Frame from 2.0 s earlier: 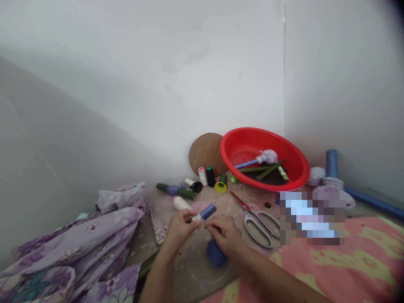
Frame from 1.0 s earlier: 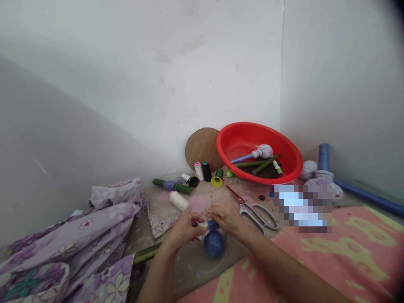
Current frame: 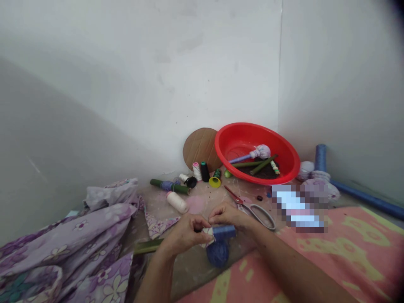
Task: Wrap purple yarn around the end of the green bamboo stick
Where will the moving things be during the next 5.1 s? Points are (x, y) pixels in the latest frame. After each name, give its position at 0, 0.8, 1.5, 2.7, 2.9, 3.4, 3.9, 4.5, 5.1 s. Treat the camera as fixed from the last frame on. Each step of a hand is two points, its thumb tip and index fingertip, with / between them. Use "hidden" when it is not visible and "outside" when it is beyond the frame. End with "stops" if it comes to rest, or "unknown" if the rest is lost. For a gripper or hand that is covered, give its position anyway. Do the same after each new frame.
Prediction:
green bamboo stick with yarn-wrapped end: (208, 232) (199, 218) (193, 211) (202, 225) (203, 227) (209, 230) (201, 218) (193, 210) (190, 211)
left hand: (214, 238)/(212, 234) (201, 222)/(203, 213) (197, 214)/(198, 205) unknown
right hand: (210, 222)/(211, 226) (206, 216)/(211, 219) (204, 218)/(203, 228) (206, 218)/(205, 221) (206, 217)/(205, 221) (213, 220)/(214, 221) (210, 216)/(215, 216) (204, 215)/(206, 223) (205, 214)/(202, 215)

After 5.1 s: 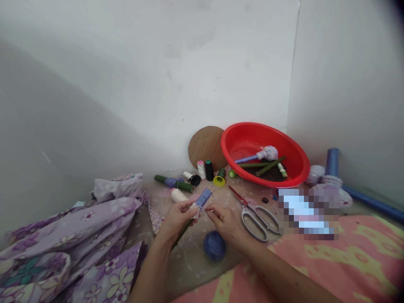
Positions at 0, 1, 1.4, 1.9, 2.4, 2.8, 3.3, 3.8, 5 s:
green bamboo stick with yarn-wrapped end: (195, 208) (197, 209) (197, 211) (200, 219) (202, 223) (204, 226) (209, 230) (201, 214) (194, 207)
left hand: (199, 208)/(200, 200) (203, 213)/(204, 205) (202, 217)/(204, 211) (203, 225)/(203, 224) (204, 230)/(207, 228) (206, 232)/(207, 232) (213, 236)/(213, 237) (206, 218)/(207, 206) (198, 210)/(199, 198)
right hand: (210, 212)/(206, 214) (210, 218)/(205, 222) (209, 218)/(206, 224) (210, 218)/(208, 221) (209, 219)/(208, 221) (208, 219)/(208, 221) (214, 220)/(214, 222) (213, 213)/(216, 214) (209, 215)/(206, 220)

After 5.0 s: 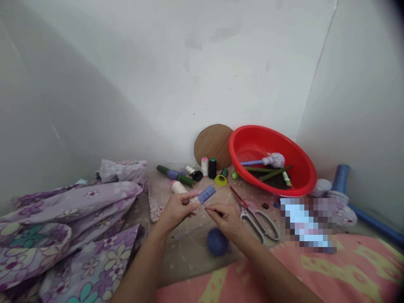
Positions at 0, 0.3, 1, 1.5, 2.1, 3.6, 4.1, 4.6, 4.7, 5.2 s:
green bamboo stick with yarn-wrapped end: (196, 201) (197, 202) (198, 207) (201, 217) (202, 219) (205, 212) (201, 206) stops
left hand: (200, 204)/(201, 193) (202, 206)/(201, 196) (201, 212)/(203, 204) (204, 222)/(206, 214) (203, 226)/(206, 221) (209, 219)/(212, 212) (204, 207)/(208, 197) (201, 205)/(205, 192) (201, 205)/(205, 192) (202, 208)/(207, 200)
right hand: (209, 211)/(206, 215) (210, 213)/(204, 212) (210, 213)/(206, 216) (209, 213)/(207, 216) (207, 214)/(204, 217) (214, 211)/(216, 211) (210, 206)/(209, 203) (209, 210)/(207, 207) (208, 209)/(207, 209) (207, 210)/(205, 214)

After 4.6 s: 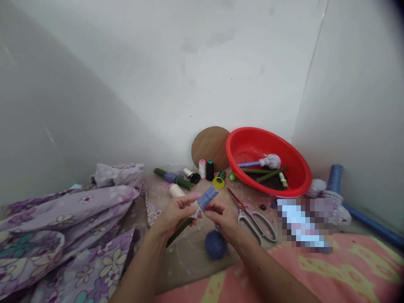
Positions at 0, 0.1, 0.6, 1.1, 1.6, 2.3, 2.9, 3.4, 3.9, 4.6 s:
green bamboo stick with yarn-wrapped end: (196, 208) (196, 208) (197, 210) (199, 215) (196, 212) (194, 207) (193, 208) (196, 210) (197, 214) (202, 224)
left hand: (198, 208)/(202, 195) (198, 208)/(202, 195) (199, 211)/(204, 203) (202, 217)/(208, 210) (197, 212)/(204, 204) (195, 208)/(200, 201) (199, 210)/(200, 200) (200, 215)/(202, 207) (202, 222)/(206, 218) (205, 232)/(211, 230)
right hand: (206, 213)/(204, 211) (206, 212)/(204, 212) (205, 213)/(203, 217) (204, 217)/(201, 217) (204, 213)/(202, 212) (203, 216)/(196, 218) (204, 218)/(198, 222) (205, 218)/(202, 222) stops

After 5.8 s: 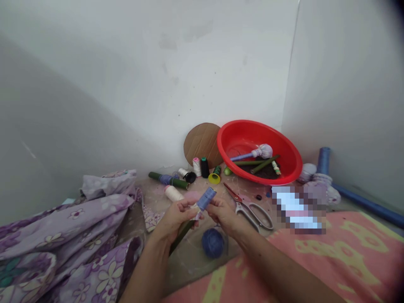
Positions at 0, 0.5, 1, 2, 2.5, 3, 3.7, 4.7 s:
green bamboo stick with yarn-wrapped end: (196, 210) (191, 207) (192, 206) (191, 206) (190, 205) (190, 206) (197, 220) (202, 225)
left hand: (199, 211)/(203, 202) (194, 207)/(198, 197) (197, 206)/(198, 194) (197, 210)/(199, 195) (197, 209)/(196, 195) (194, 212)/(199, 202) (199, 226)/(205, 221) (202, 233)/(207, 231)
right hand: (204, 206)/(203, 206) (202, 209)/(199, 215) (203, 208)/(199, 214) (205, 211)/(200, 218) (203, 214)/(198, 217) (201, 215)/(197, 216) (202, 214)/(202, 217) (206, 217)/(205, 219)

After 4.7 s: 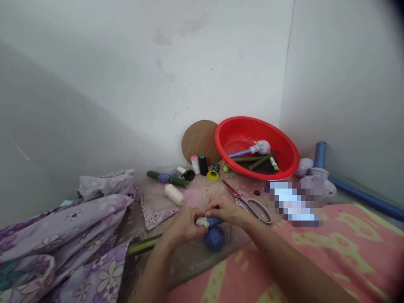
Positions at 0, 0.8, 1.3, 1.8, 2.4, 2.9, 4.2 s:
green bamboo stick with yarn-wrapped end: (202, 221) (205, 221) (199, 211) (195, 206) (196, 204) (198, 204) (185, 207)
left hand: (202, 229)/(207, 227) (212, 231)/(212, 226) (204, 219)/(206, 211) (202, 210)/(204, 197) (200, 207)/(199, 194) (199, 209)/(199, 199) (194, 215)/(194, 215)
right hand: (205, 214)/(204, 216) (213, 213)/(213, 214) (212, 210)/(215, 209) (207, 206)/(206, 201) (201, 206)/(200, 201) (202, 207)/(208, 208) (200, 204)/(196, 207)

